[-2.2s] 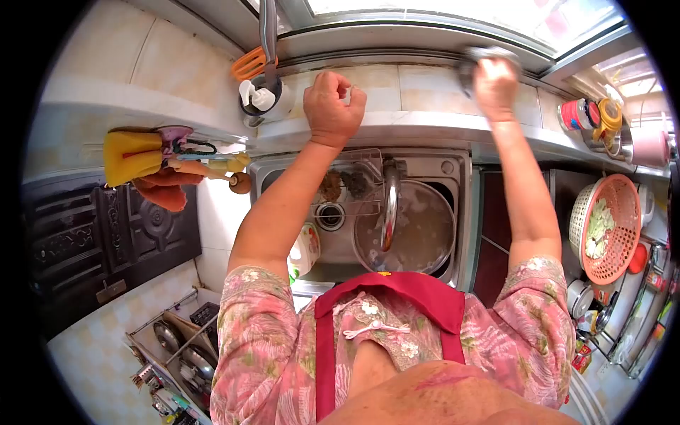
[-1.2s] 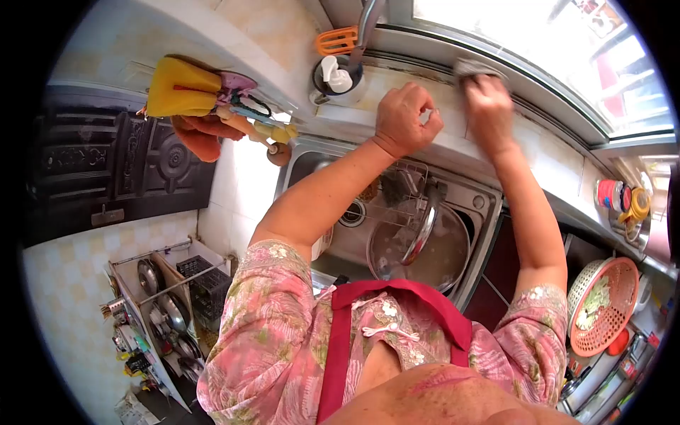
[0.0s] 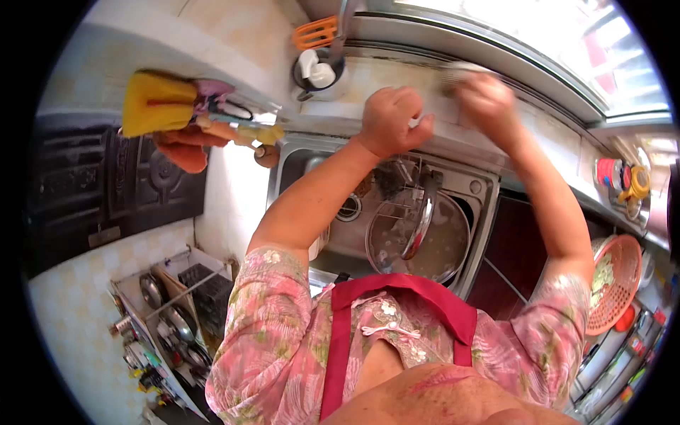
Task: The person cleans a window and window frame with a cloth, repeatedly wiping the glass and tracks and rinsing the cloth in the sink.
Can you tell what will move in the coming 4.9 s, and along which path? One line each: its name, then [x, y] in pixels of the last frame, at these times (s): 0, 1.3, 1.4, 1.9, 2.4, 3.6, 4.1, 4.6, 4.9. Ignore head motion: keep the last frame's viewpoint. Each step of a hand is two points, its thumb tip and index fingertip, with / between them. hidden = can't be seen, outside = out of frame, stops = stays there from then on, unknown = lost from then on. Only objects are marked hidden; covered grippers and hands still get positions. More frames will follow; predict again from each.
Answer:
grey-green rag: [463, 76] [544, 118] [496, 94] [405, 124] [369, 167] [389, 243] [376, 180] [370, 155] [370, 155]
blue-grey and white cloth: hidden hidden hidden hidden hidden hidden hidden [389, 234] [375, 222]
left hand: [426, 115]/[410, 115] [416, 113]/[400, 112] [417, 114]/[402, 113] [388, 161]/[372, 118] [352, 165]/[353, 164] [393, 223]/[398, 231] [370, 188]/[362, 176] [379, 219]/[384, 221] [366, 201]/[372, 202]
right hand: [463, 98]/[457, 92] [520, 127]/[526, 124] [466, 108]/[478, 104] [425, 139]/[411, 130] [394, 160]/[387, 148] [392, 242]/[389, 235] [413, 224]/[415, 212] [393, 234]/[393, 223] [397, 240]/[401, 223]

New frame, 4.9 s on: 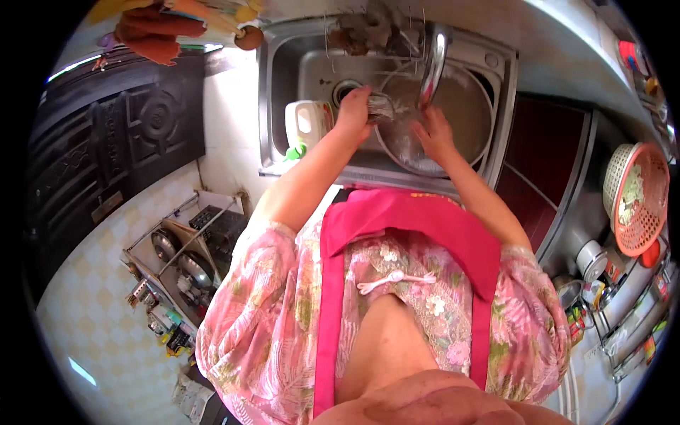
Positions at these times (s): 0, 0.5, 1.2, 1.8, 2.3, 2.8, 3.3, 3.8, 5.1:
blue-grey and white cloth: [380, 107] [438, 138] [431, 118] [411, 121] [418, 131] [421, 71] outside hidden hidden
left hand: [366, 83]/[374, 84] [372, 90]/[369, 85] [426, 98]/[432, 103] [415, 103]/[420, 108] [429, 103]/[436, 111] [335, 36]/[308, 26] outside unknown
right hand: [413, 128]/[415, 107] [441, 126]/[439, 125] [443, 99]/[441, 104] [421, 116]/[421, 120] [417, 140]/[413, 127] [445, 100]/[443, 94] outside unknown

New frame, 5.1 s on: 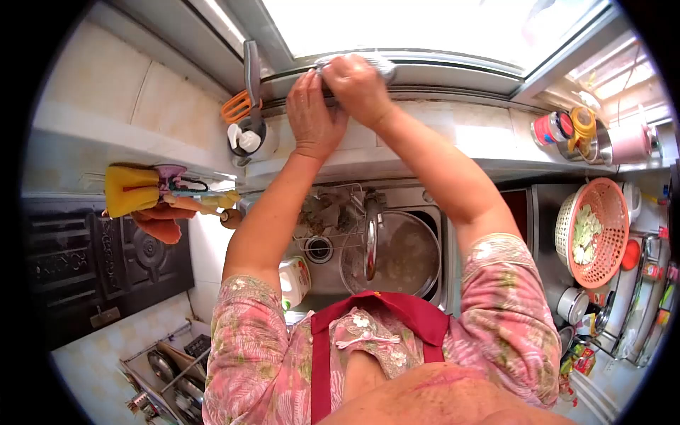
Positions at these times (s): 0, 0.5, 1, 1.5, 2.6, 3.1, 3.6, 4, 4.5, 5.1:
blue-grey and white cloth: [363, 66] [471, 74] [404, 64] [343, 64] [340, 74] [466, 84] [465, 71] [515, 84] [490, 83] [506, 87]
left hand: [339, 104]/[323, 72] [341, 120]/[322, 84] [329, 139]/[322, 124] [333, 142]/[326, 139] [330, 150]/[323, 154] [335, 147]/[326, 152] [331, 147]/[325, 152] [338, 145]/[332, 150] stops
right hand: [336, 81]/[333, 76] [452, 77]/[449, 69] [399, 69]/[390, 66] [333, 83]/[320, 74] [331, 107]/[325, 102] [445, 97]/[442, 93] [446, 78]/[442, 72] [499, 82]/[503, 72] [465, 79]/[467, 71] [487, 89]/[501, 75]

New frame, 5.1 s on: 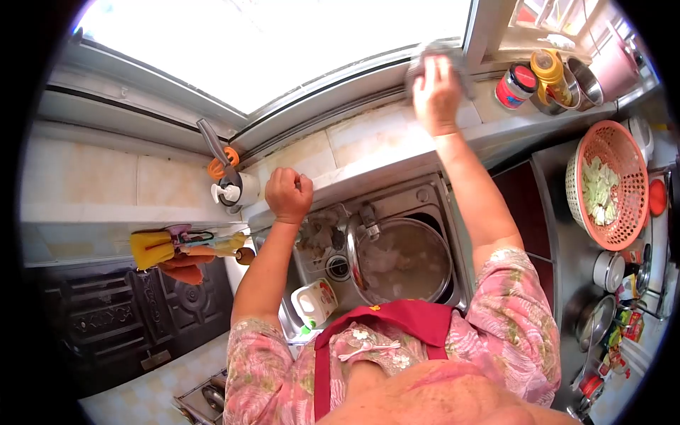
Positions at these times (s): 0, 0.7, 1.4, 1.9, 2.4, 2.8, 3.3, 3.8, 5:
blue-grey and white cloth: [439, 66] [455, 60] [449, 55] [452, 56] [449, 52] [449, 47] [424, 53] [448, 47] [451, 66]
left hand: [302, 176]/[297, 182] [313, 148]/[290, 112] [308, 139]/[293, 105] stops
right hand: [422, 76]/[428, 56] [416, 70]/[447, 52] [427, 78]/[450, 52] [433, 75]/[438, 55] [446, 71]/[451, 51] [450, 54]/[448, 50] [429, 61]/[428, 58] [441, 45]/[448, 44] [444, 74]/[448, 68]

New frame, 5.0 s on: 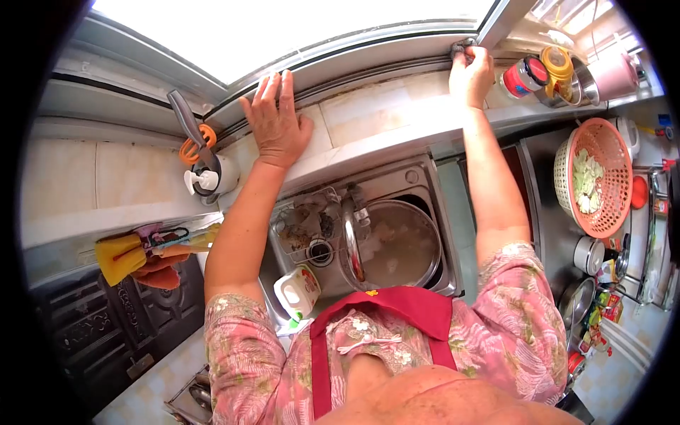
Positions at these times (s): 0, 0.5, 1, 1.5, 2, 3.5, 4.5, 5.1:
blue-grey and white cloth: [463, 48] [460, 38] [403, 38] [326, 69] [266, 103] [392, 221] [365, 277] [372, 265]
left hand: [301, 115]/[289, 74] [297, 116]/[286, 74] [269, 184]/[263, 183] [273, 186]/[265, 189] [276, 184]/[268, 187] [300, 258]/[295, 254] [368, 249]/[374, 248] [351, 260]/[353, 256]
right hand: [454, 55]/[459, 49] [441, 46]/[444, 40] [399, 50]/[400, 44] [308, 86]/[300, 87] [251, 125]/[252, 125] [391, 218]/[388, 211] [356, 301]/[353, 292] [385, 262]/[387, 256]

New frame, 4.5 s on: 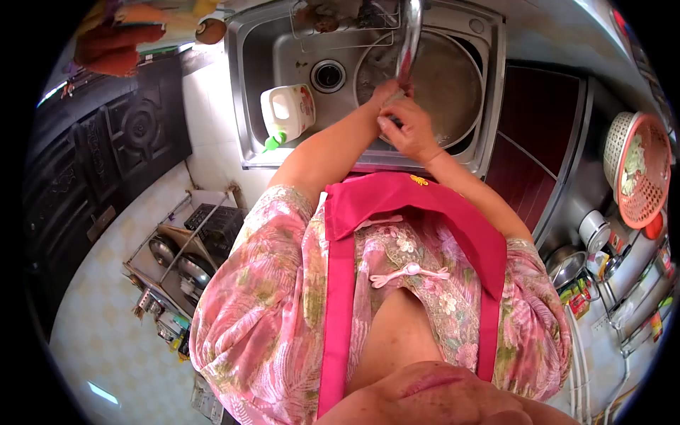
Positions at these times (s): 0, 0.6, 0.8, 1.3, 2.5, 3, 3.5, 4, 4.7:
blue-grey and white cloth: [395, 104] [399, 102] [386, 109] [415, 71] [435, 100] outside hidden hidden hidden
left hand: [404, 78]/[410, 82] [378, 85]/[378, 85] [391, 87]/[398, 89] [362, 61]/[368, 62] [450, 73]/[459, 85] outside unknown
right hand: [382, 122]/[382, 110] [416, 105]/[420, 99] [385, 111]/[386, 106] [429, 55]/[432, 56] [432, 120]/[433, 114] [501, 15]/[504, 13] unknown

